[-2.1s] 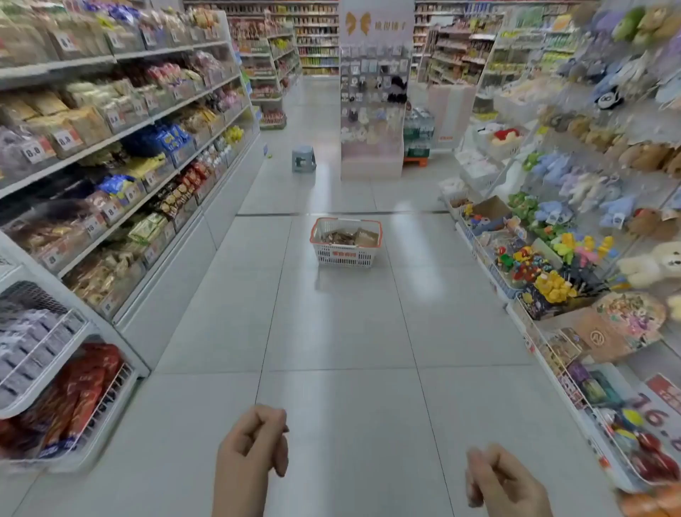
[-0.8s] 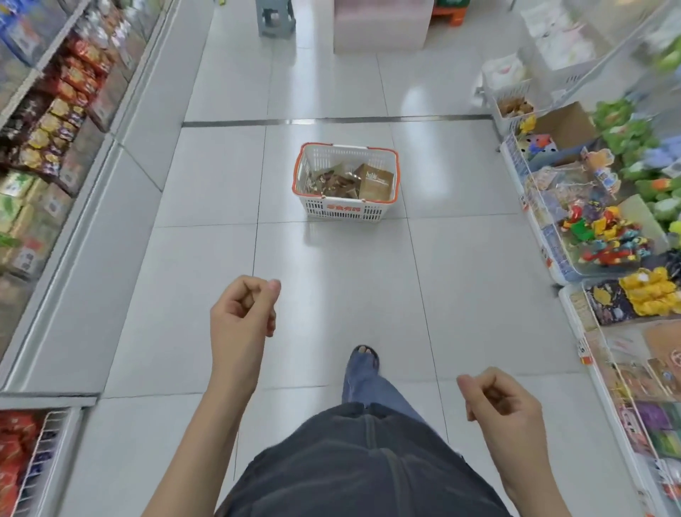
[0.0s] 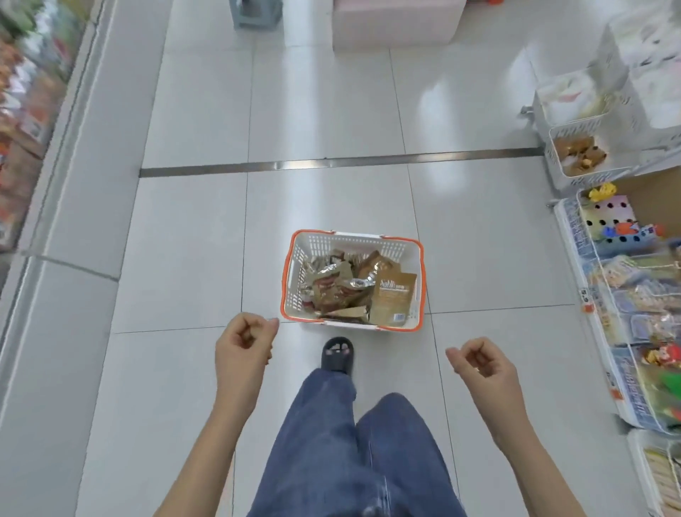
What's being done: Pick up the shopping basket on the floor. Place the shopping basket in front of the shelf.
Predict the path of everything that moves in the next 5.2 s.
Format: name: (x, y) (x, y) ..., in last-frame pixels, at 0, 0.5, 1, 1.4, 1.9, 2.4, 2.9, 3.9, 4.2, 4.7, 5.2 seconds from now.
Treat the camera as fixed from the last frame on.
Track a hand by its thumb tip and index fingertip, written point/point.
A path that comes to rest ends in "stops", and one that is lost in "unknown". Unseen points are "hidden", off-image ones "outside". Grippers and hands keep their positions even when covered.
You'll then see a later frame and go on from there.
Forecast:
white shopping basket with orange handles: (353, 281) (355, 289) (357, 291) (342, 239) (264, 77) outside outside outside outside outside outside
left hand: (275, 320)/(269, 331) (297, 282)/(277, 271) (284, 279)/(283, 277) (242, 225)/(240, 222) (111, 54)/(106, 57) outside outside outside outside outside outside
right hand: (446, 353)/(459, 363) (412, 286)/(426, 282) (423, 280)/(424, 281) (437, 209)/(437, 209) (378, 8)/(386, 28) outside outside outside outside outside outside

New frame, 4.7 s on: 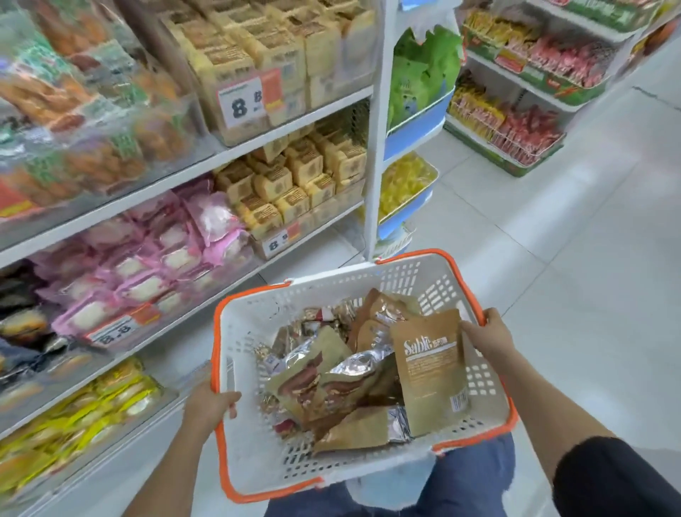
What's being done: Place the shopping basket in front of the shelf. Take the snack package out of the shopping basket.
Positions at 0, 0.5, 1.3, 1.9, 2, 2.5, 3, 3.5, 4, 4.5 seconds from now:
white shopping basket with orange handles: (360, 373) (348, 376) (319, 386) stops
brown Sablé snack pouch: (431, 371) (431, 371) (431, 371) (431, 371) (431, 371) (431, 371) (355, 366) (325, 367) (321, 379) (305, 407)
brown Sablé snack pouch: (349, 386) (349, 386) (349, 386) (349, 386) (349, 386) (349, 386) (323, 392) (354, 382) (351, 378) (348, 375)
brown Sablé snack pouch: (378, 320) (378, 320) (378, 320) (378, 320) (378, 320) (378, 320) (378, 320) (367, 329) (334, 360) (334, 362)
left hand: (237, 398)/(228, 395) (264, 444)/(264, 450) (256, 433)/(258, 441) (258, 426)/(258, 431) (259, 428)/(256, 430) (255, 424)/(246, 427) (317, 394)/(306, 384) (284, 407)/(284, 407) (327, 385)/(319, 372) (295, 392)/(293, 369)
right hand: (460, 320)/(474, 322) (410, 315)/(418, 308) (364, 337)/(367, 336) (360, 330)/(364, 329) (360, 330)/(363, 326) (359, 328)/(362, 321) (337, 349)/(324, 346) (326, 348)/(327, 351) (328, 361)/(326, 358) (348, 366)/(344, 356)

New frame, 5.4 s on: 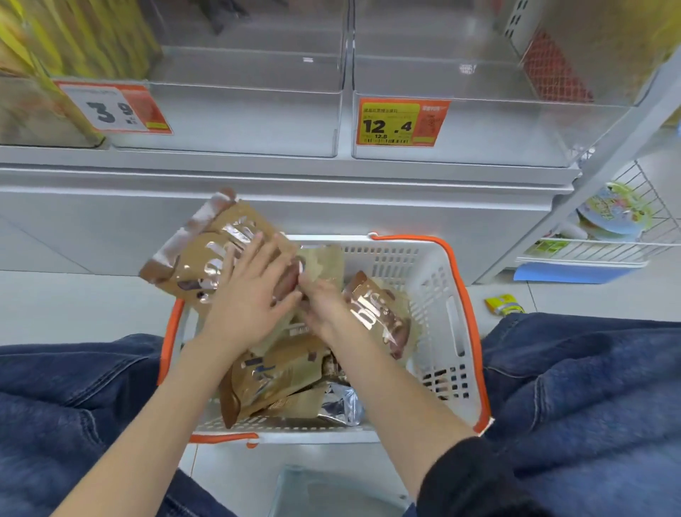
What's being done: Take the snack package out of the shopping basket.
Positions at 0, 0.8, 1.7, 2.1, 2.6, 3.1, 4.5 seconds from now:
brown Sablé snack pouch: (223, 261) (225, 299) stops
brown Sablé snack pouch: (378, 314) (355, 305) (369, 340) (377, 360) (391, 342) (413, 315) (431, 303)
brown Sablé snack pouch: hidden hidden (376, 313) (385, 315) (408, 304) (400, 275) (400, 275)
brown Sablé snack pouch: hidden (384, 348) (376, 378) (381, 384) stops
left hand: (298, 289)/(292, 251) (353, 295)/(350, 288) (346, 334)/(344, 329) (370, 324)/(367, 326) (385, 267)/(386, 276) (405, 277)/(412, 298) (367, 344)/(383, 317)
right hand: (292, 282)/(283, 283) (383, 303)/(381, 275) (399, 342)/(407, 347) (415, 356)/(404, 340) (429, 347)/(432, 346) (452, 318)/(456, 324) (454, 325)/(440, 323)

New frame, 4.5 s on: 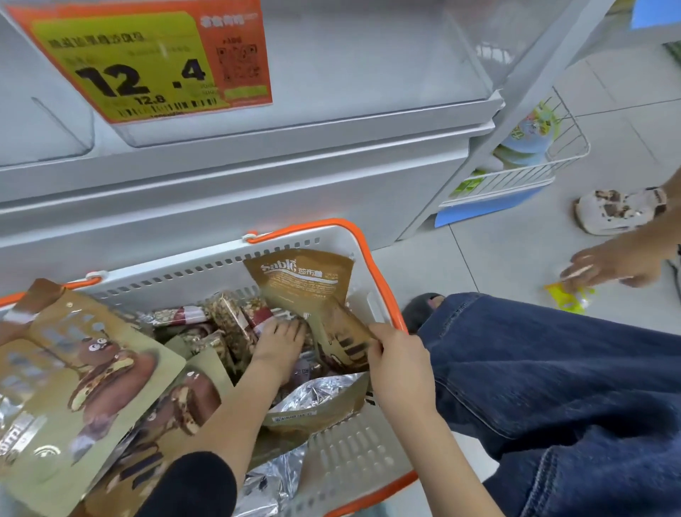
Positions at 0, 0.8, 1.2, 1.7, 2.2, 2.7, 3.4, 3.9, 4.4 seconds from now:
brown Sablé snack pouch: (343, 334) (362, 333) (347, 347) (315, 342) (308, 356) stops
brown Sablé snack pouch: (314, 403) (314, 403) (314, 403) (314, 403) (304, 398) (321, 377) (299, 343) (298, 352) (290, 335)
bunch of clear-wrapped snack bars: (289, 341) (298, 371) (295, 381) (274, 359) (248, 369) (224, 367) (233, 339) (214, 342) (191, 344)
left hand: (290, 356)/(302, 316) (285, 358)/(314, 346) (281, 377)/(283, 368) (275, 383)/(280, 343) (258, 404)/(255, 355) (230, 401)/(240, 336) (237, 368)/(222, 340) (227, 371)/(215, 343) (214, 370)/(198, 348)
right hand: (380, 335)/(363, 333) (402, 328)/(378, 304) (389, 354)/(362, 350) (354, 316)/(325, 313) (332, 398)/(309, 357) (365, 360)/(366, 360) (362, 389)/(330, 341) (293, 345)/(275, 293) (322, 323)/(320, 326)

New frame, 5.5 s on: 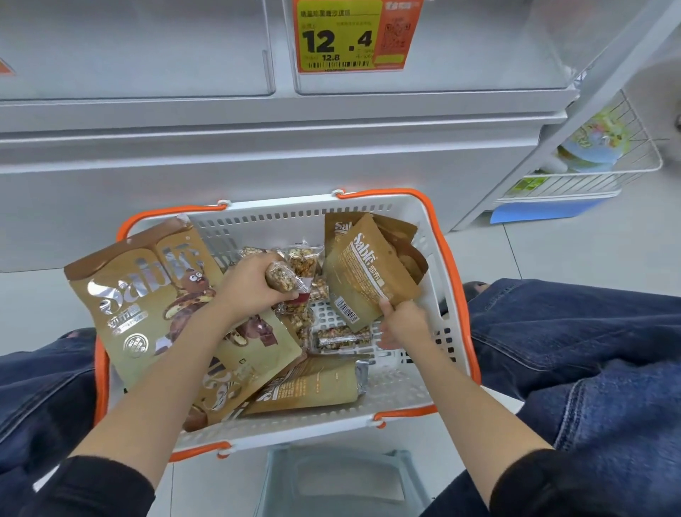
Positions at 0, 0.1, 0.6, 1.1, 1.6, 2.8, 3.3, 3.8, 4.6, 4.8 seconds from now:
brown Sablé snack pouch: (305, 386) (305, 386) (305, 386) (305, 386) (305, 386) (305, 386) (292, 393) (342, 349) (373, 327) (369, 324)
bunch of clear-wrapped snack bars: (292, 272) (292, 273) (310, 274) (319, 266) (324, 268) (294, 257) (288, 261) (292, 271) stops
clear-wrapped snack bar: (340, 339) (340, 339) (340, 339) (336, 337) (356, 331) (313, 282) (320, 279) stops
left hand: (302, 293)/(288, 272) (301, 293)/(288, 271) (318, 288)/(300, 270) (325, 281)/(308, 251) (328, 286)/(312, 254) (300, 291)/(316, 270) (303, 299)/(314, 275) (277, 322)/(299, 295) (306, 343)/(324, 326) (300, 345)/(323, 331)
right hand: (380, 299)/(386, 323) (363, 317)/(367, 327) (372, 290)/(363, 295) (354, 347)/(341, 313) (371, 342)/(370, 320) (334, 283)/(313, 271) (316, 411)/(304, 368) (358, 349)/(327, 342) (409, 309)/(400, 307) (387, 299)/(385, 288)

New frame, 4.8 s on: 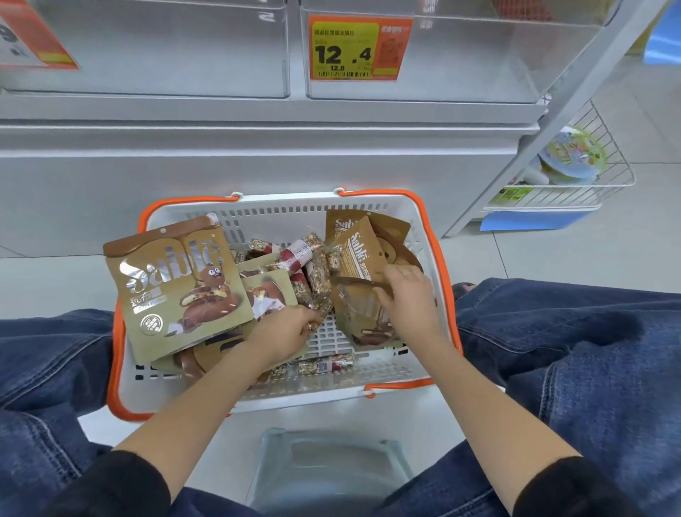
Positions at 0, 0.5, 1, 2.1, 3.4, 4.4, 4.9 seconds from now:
brown Sablé snack pouch: (364, 311) (380, 315) (380, 315) hidden hidden hidden hidden
brown Sablé snack pouch: (266, 309) (266, 311) (314, 287) (385, 297) (373, 312) (378, 304) (378, 304)
bunch of clear-wrapped snack bars: (296, 256) (296, 256) (296, 256) (296, 256) (296, 256) (299, 266) (302, 269)
clear-wrapped snack bar: (325, 365) (325, 365) (325, 365) (325, 365) (261, 351) hidden hidden
left hand: (299, 327)/(321, 317) (264, 355)/(282, 312) (214, 353)/(238, 314) (312, 324)/(319, 319) (289, 346)/(287, 334) (145, 267)/(102, 257) (113, 253)/(119, 253)
right hand: (380, 285)/(379, 276) (284, 303)/(294, 298) (354, 259)/(353, 263) (410, 272)/(413, 275) (410, 339)/(398, 341) (296, 281)/(291, 236) (294, 283)/(289, 248)

